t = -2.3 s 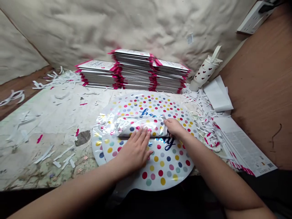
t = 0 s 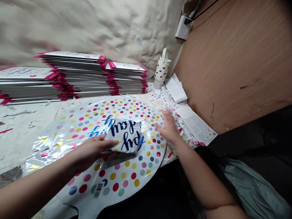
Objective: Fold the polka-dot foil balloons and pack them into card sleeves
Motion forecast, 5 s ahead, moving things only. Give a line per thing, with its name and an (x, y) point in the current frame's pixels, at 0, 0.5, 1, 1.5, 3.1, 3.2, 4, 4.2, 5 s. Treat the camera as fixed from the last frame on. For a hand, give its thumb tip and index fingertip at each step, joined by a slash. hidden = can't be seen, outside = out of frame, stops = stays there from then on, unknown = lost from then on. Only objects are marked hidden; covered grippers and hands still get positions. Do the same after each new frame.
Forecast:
polka-dot foil balloon: (124, 137) (115, 154) (99, 183) (137, 130) (114, 137) (115, 138) (105, 130) (101, 146) hidden
white and pink card sleeve: (197, 125) (194, 124) (127, 138) (127, 149) (101, 186) (101, 188) (88, 126) (89, 138) (109, 168)
right hand: (156, 124)/(162, 111) (189, 130)/(193, 122) (127, 153)/(122, 148) (140, 131)/(142, 129) (115, 131)/(115, 128) (116, 129)/(115, 127) (124, 134)/(121, 131) (116, 147)/(114, 135) (113, 159)/(108, 162)

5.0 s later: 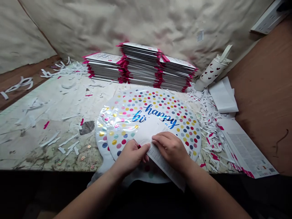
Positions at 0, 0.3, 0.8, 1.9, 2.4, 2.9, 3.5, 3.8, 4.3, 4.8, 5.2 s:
white and pink card sleeve: (160, 149) (160, 151) (166, 150) (162, 129) (148, 131) (146, 125) (149, 127) (153, 128) (152, 136) (113, 107) (97, 52)
left hand: (153, 145)/(149, 160) (154, 147)/(150, 164) (153, 147)/(152, 162) (157, 147)/(158, 146) (138, 161)/(145, 156) (144, 142)/(140, 139) (145, 141)/(143, 145) (142, 140)/(144, 145) (142, 142)/(139, 127) (97, 110)/(105, 97) (103, 61)/(104, 58)
right hand: (156, 142)/(151, 142) (160, 140)/(155, 141) (186, 128)/(182, 130) (174, 146)/(168, 128) (162, 160)/(155, 154) (157, 143)/(155, 138) (153, 155)/(146, 147) (153, 157)/(148, 146) (174, 159)/(176, 154) (169, 111)/(170, 92) (174, 135)/(170, 128)

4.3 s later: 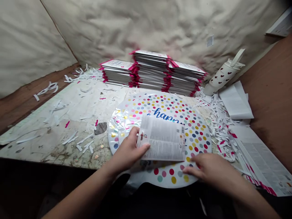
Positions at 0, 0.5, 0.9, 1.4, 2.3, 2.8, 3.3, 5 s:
white and pink card sleeve: (162, 139) (129, 113) (112, 61) (115, 63) stops
polka-dot foil balloon: (162, 119) (162, 119) (162, 119) (163, 126) (165, 128) (161, 131) (162, 109) (143, 107)
left hand: (152, 144)/(149, 129) (114, 112)/(122, 101) (117, 67)/(118, 64) (160, 161)/(162, 161) (128, 140)/(135, 116) (125, 150)/(138, 142) (127, 109)/(125, 113) (149, 145)/(151, 141)
right hand: (183, 164)/(186, 159) (180, 115)/(182, 98) (183, 139)/(179, 131) (190, 168)/(178, 157) (187, 165)/(173, 153) (206, 154)/(198, 141) (199, 116)/(198, 121) (133, 129)/(122, 116)

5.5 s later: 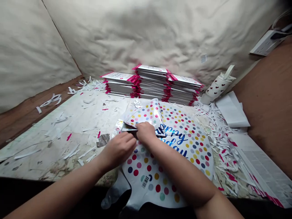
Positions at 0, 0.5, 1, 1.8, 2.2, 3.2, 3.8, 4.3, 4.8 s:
polka-dot foil balloon: (145, 116) (164, 120) (163, 157) (159, 140) (158, 141) (167, 146) (160, 144) (160, 130) (162, 147)
white and pink card sleeve: (265, 172) (265, 172) (265, 172) (265, 172) (265, 172) (265, 172) (265, 172) (265, 172) (274, 132)
left hand: (135, 142)/(135, 142) (125, 128)/(125, 121) (178, 152)/(183, 141) (166, 170)/(163, 150) (164, 169)/(160, 149) (155, 152)/(154, 157) (153, 138)/(147, 124) (160, 138)/(158, 136) (152, 139)/(155, 131)
right hand: (139, 131)/(135, 128) (178, 142)/(171, 136) (183, 170)/(174, 166) (180, 137)/(180, 138) (180, 153)/(173, 146) (178, 149)/(176, 153) (158, 146)/(158, 132) (201, 138)/(208, 126) (279, 167)/(282, 153)

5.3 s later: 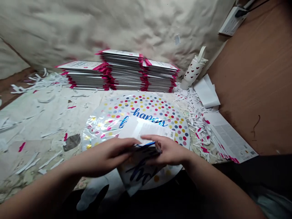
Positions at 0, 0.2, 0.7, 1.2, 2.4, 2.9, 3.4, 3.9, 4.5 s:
polka-dot foil balloon: (139, 164) (159, 130) (163, 121) (152, 120) (145, 133) hidden hidden hidden hidden
white and pink card sleeve: (146, 131) (153, 147) (139, 165) (139, 171) (144, 178) (137, 147) (150, 156) (152, 157) (154, 156)
left hand: (132, 153)/(142, 149) (145, 135)/(151, 132) (137, 167)/(134, 173) (152, 147)/(141, 138) (151, 145)/(151, 148) (143, 135)/(144, 137) (137, 144)/(138, 152) (144, 148)/(141, 163) (141, 147)/(141, 156)
right hand: (153, 163)/(144, 140) (159, 131)/(161, 131) (166, 120)/(165, 119) (157, 118)/(160, 120) (144, 130)/(143, 127) (152, 134)/(146, 109) (159, 122)/(158, 124) (148, 140)/(145, 143) (183, 121)/(180, 120)

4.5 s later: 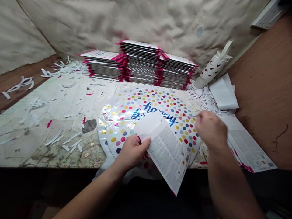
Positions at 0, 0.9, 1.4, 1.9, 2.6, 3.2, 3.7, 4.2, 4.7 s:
white and pink card sleeve: (164, 149) (152, 129) (148, 130) (148, 126) (148, 128) (150, 126) (153, 125) (154, 125) (83, 76)
left hand: (153, 138)/(153, 147) (135, 140)/(145, 136) (142, 158)/(146, 152) (144, 142)/(146, 140) (148, 151)/(149, 152) (144, 151)/(149, 154) (142, 138)/(143, 142) (141, 134)/(139, 120) (62, 90)/(65, 72)
right hand: (197, 119)/(194, 117) (172, 143)/(165, 140) (162, 155)/(155, 151) (161, 139)/(156, 136) (156, 151)/(154, 153) (154, 147)/(147, 139) (152, 155)/(147, 142) (172, 152)/(172, 137) (169, 108)/(169, 94)

